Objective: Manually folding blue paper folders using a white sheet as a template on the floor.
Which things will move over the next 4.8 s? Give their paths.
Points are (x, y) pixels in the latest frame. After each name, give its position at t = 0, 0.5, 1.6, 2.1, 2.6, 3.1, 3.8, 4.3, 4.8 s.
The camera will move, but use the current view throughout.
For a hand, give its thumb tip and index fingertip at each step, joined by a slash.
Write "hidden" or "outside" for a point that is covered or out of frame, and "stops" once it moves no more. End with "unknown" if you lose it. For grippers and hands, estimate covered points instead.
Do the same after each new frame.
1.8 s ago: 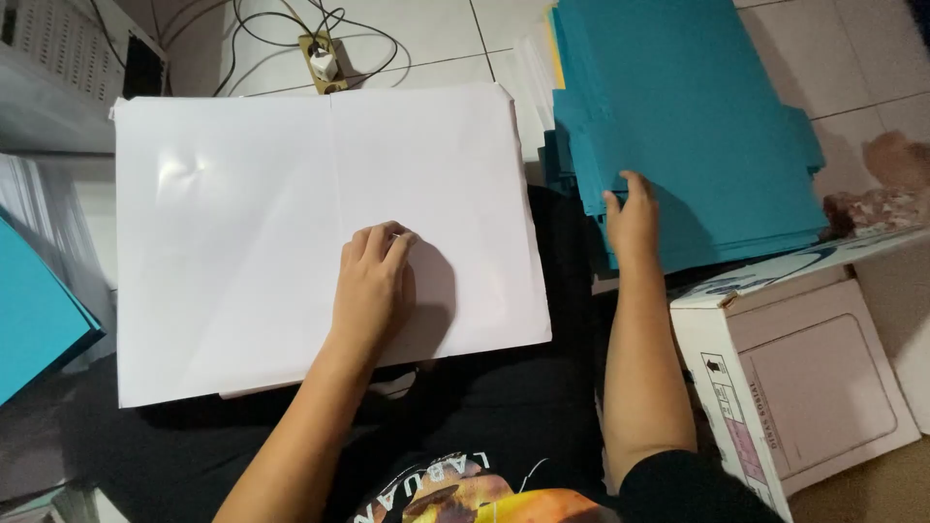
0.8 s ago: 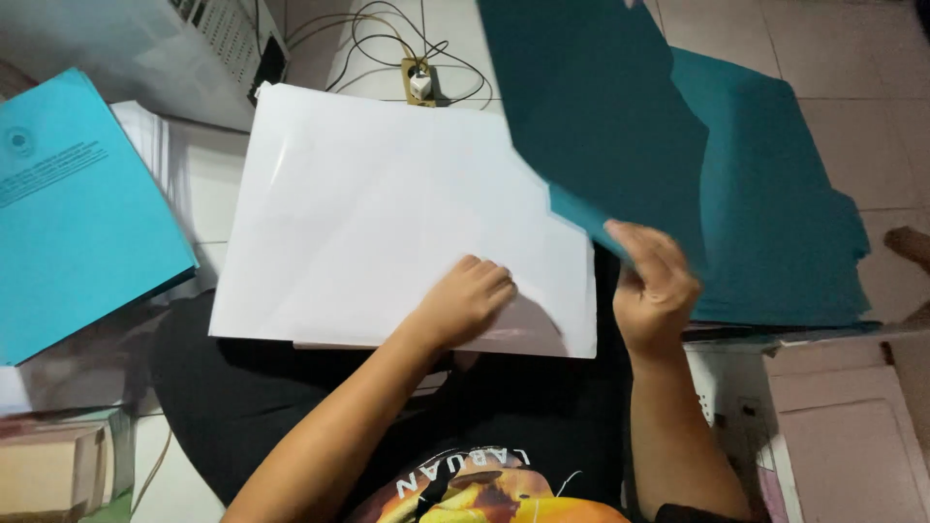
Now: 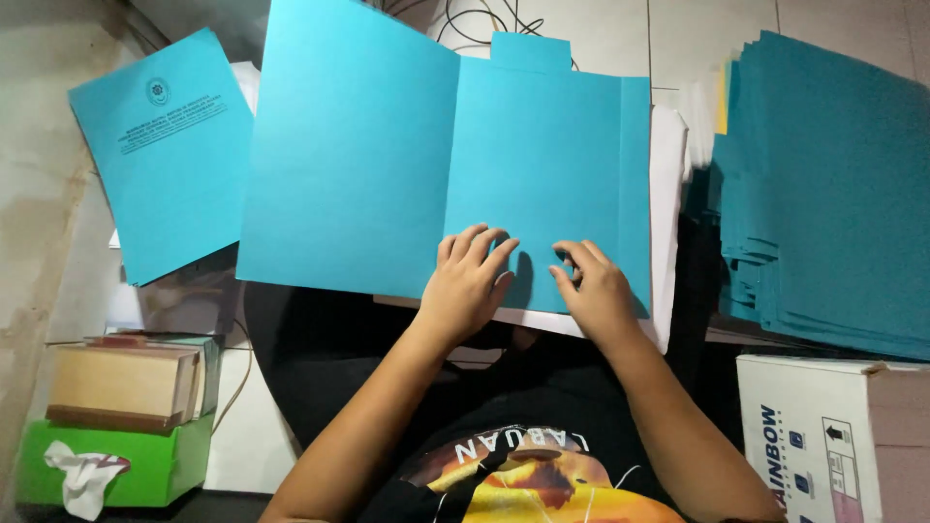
blue paper folder: (452, 174) (452, 183) (448, 186) (397, 195) (408, 202) (409, 198) (410, 188) stops
left hand: (507, 274)/(519, 236) (491, 271)/(511, 228) (533, 314)/(552, 273) (499, 318)/(525, 268) (520, 335)/(538, 289) (533, 334)/(555, 304) (530, 333)/(557, 305) (523, 339)/(547, 321) (521, 339)/(545, 304)
right hand: (554, 273)/(554, 251) (542, 271)/(556, 228) (629, 256)/(654, 228) (607, 252)/(634, 206) (559, 281)/(555, 242) (563, 282)/(563, 237) (562, 238)/(581, 197) (562, 253)/(584, 211) (558, 212)/(580, 173)

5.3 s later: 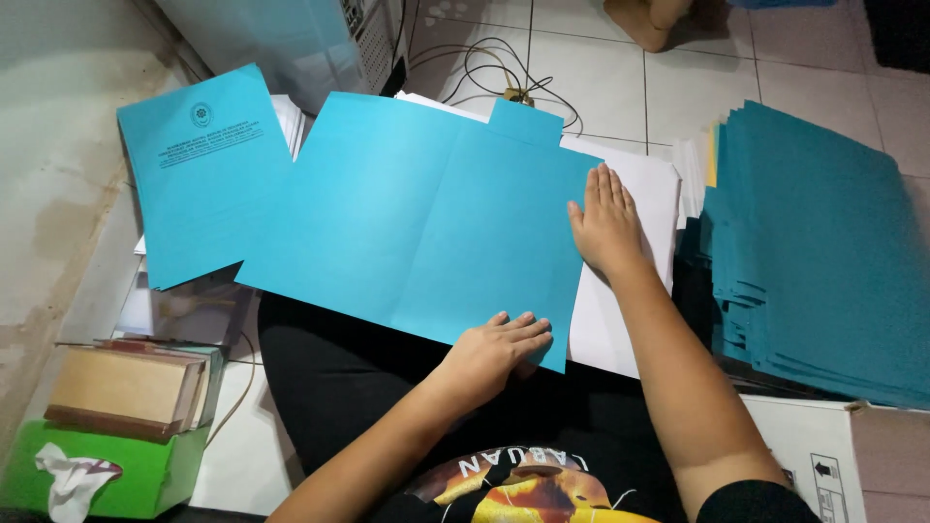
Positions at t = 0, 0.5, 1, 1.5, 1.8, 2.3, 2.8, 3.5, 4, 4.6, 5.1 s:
blue paper folder: (426, 222) (424, 222) (427, 221) (434, 220) (527, 253) (532, 251) (521, 251) (516, 257) (514, 255) (523, 258) (520, 262)
left hand: (527, 360)/(550, 332) (524, 359)/(548, 331) (526, 364)/(551, 331) (508, 312)/(547, 294) (499, 374)/(528, 357) (399, 212)/(392, 189) (507, 239)/(482, 202) (463, 212)/(428, 178) (461, 210)/(428, 179) (462, 212)/(428, 182) (455, 217)/(427, 184)
right hand: (570, 204)/(594, 174) (558, 264)/(581, 227) (571, 190)/(598, 161) (622, 237)/(623, 232) (681, 235)/(671, 222) (642, 249)/(649, 238) (546, 255)/(560, 227) (530, 216)/(562, 179) (550, 211)/(575, 177) (586, 221)/(616, 191) (468, 237)/(470, 192)

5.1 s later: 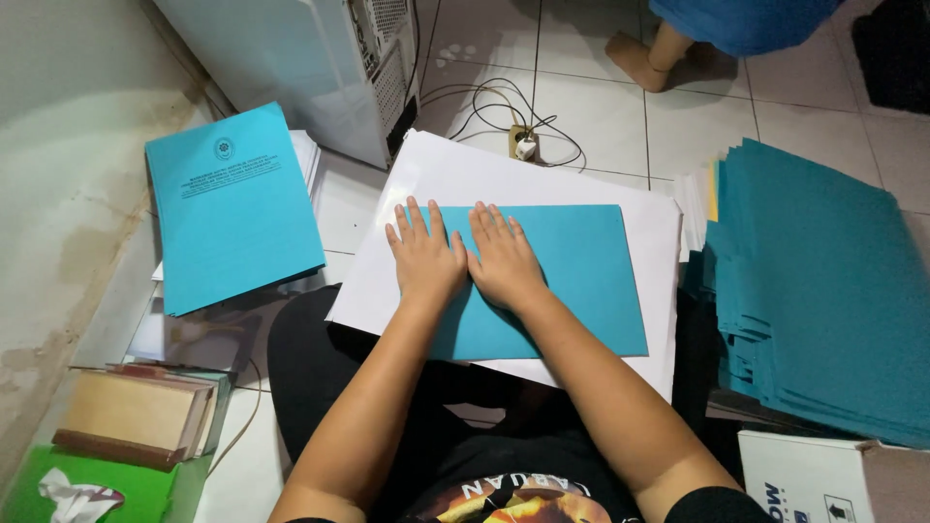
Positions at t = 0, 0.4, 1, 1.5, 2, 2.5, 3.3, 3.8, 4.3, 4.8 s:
left hand: (458, 236)/(432, 205) (447, 302)/(425, 267) (481, 240)/(452, 206) (461, 243)/(438, 209) (452, 238)/(419, 206) (458, 239)/(439, 205) (443, 273)/(406, 244) (537, 218)/(503, 190) (499, 237)/(486, 203) (453, 235)/(440, 204)
right hand: (470, 256)/(473, 213) (570, 238)/(604, 210) (552, 242)/(589, 214) (556, 231)/(581, 201) (587, 270)/(617, 241) (466, 252)/(470, 210) (585, 294)/(616, 261) (583, 294)/(616, 261) (581, 296)/(614, 261) (489, 238)/(504, 200)

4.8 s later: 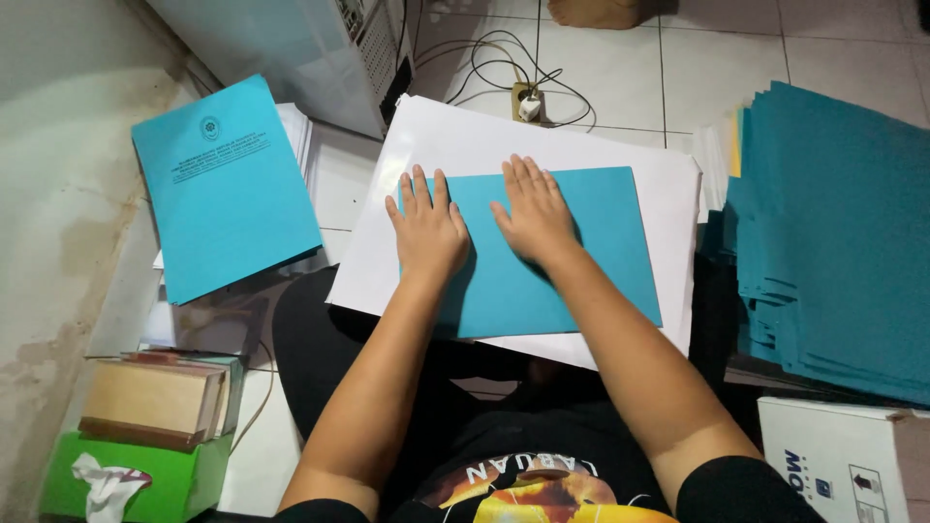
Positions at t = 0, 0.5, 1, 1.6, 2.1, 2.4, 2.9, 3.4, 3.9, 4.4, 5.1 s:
blue paper folder: (525, 251) (518, 254) (527, 263) (633, 228) (527, 138) (298, 132) (232, 185) (226, 193) stops
left hand: (453, 207)/(439, 174) (452, 208)/(437, 177) (473, 262)/(465, 222) (438, 327)/(465, 310) (435, 367)/(432, 314) (364, 285)/(347, 274) (257, 249)/(248, 260) (417, 286)/(432, 268) (565, 285)/(577, 281) stops
right hand: (493, 208)/(508, 165) (608, 264)/(637, 234) (645, 273)/(657, 256) (635, 275)/(677, 208) (581, 255)/(595, 230) (510, 236)/(496, 197) (499, 286)/(492, 281) (603, 265)/(586, 254) (748, 265)/(761, 256) (737, 262)/(784, 253) (790, 252)/(794, 256)

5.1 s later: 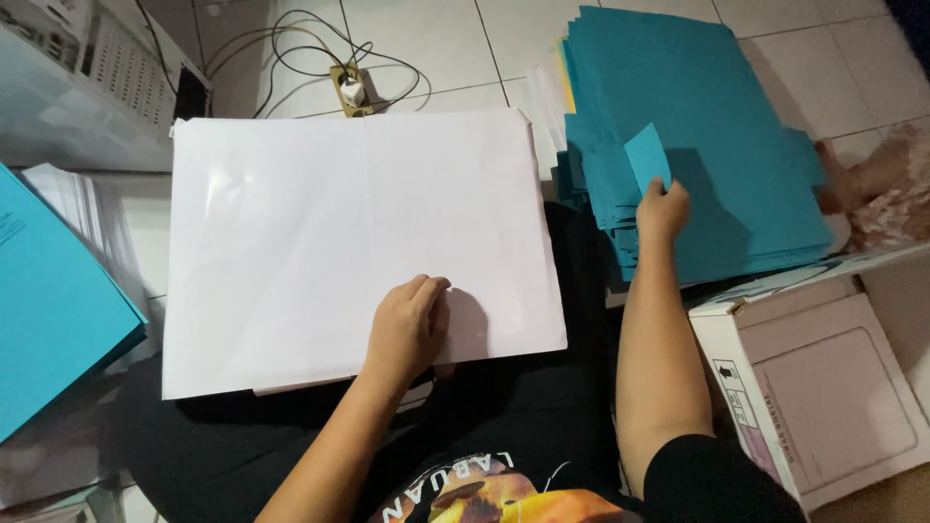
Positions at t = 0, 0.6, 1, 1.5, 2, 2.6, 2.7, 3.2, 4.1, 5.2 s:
blue paper folder: (695, 145) (490, 120) (193, 316) (235, 292) (245, 295) (269, 293) (262, 299) (153, 346) (170, 327) (182, 316)
left hand: (438, 294)/(447, 286) (456, 323)/(462, 319) (442, 377)/(424, 321) (389, 309)/(381, 264) (387, 313)/(382, 264) (446, 346)/(455, 292) (423, 353)/(451, 288) (426, 358)/(424, 311) (445, 368)/(442, 319) (447, 369)/(443, 319)
right hand: (661, 178)/(666, 180) (587, 253)/(576, 246) (482, 331)/(454, 324) (402, 299)/(399, 255) (393, 296)/(391, 247) (529, 254)/(546, 215) (541, 256)/(552, 219) (433, 332)/(433, 280) (424, 263)/(419, 213) (405, 169)/(413, 124)

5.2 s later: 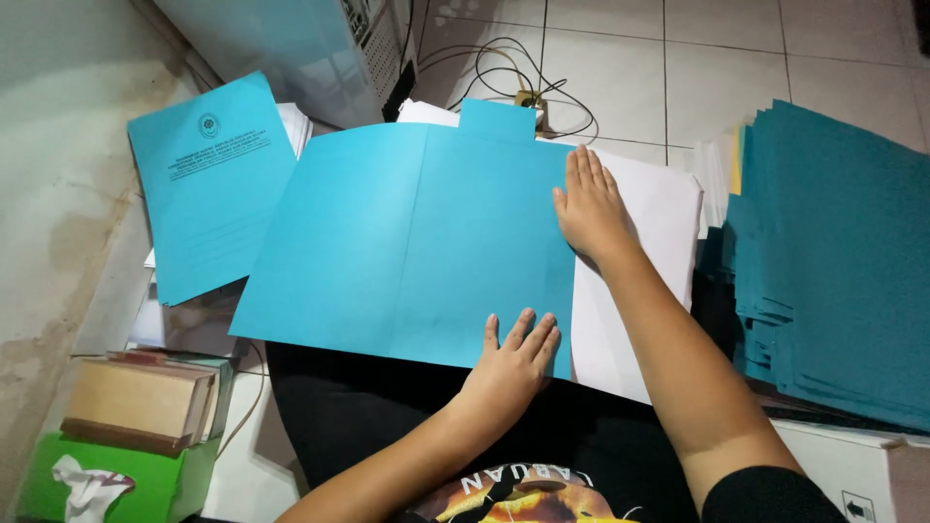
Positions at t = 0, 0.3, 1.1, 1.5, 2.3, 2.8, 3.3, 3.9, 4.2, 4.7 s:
blue paper folder: (410, 237) (413, 239) (535, 246) (524, 258) (527, 263) (519, 262) (529, 269) (532, 259) (525, 264) (519, 266)
left hand: (542, 373)/(556, 327) (526, 349)/(543, 313) (416, 201)/(402, 180) (488, 262)/(468, 225) (501, 224)/(498, 187) (500, 217)/(484, 184) (508, 225)/(494, 188) (440, 266)/(418, 233) (440, 179)/(404, 159) (530, 153)/(499, 124)
right hand: (557, 192)/(574, 158) (586, 243)/(584, 214) (642, 245)/(667, 227) (618, 258)/(648, 233) (508, 227)/(513, 188) (610, 288)/(628, 251) (513, 208)/(533, 167) (534, 202)/(556, 168) (596, 222)/(629, 194) (591, 221)/(625, 194)

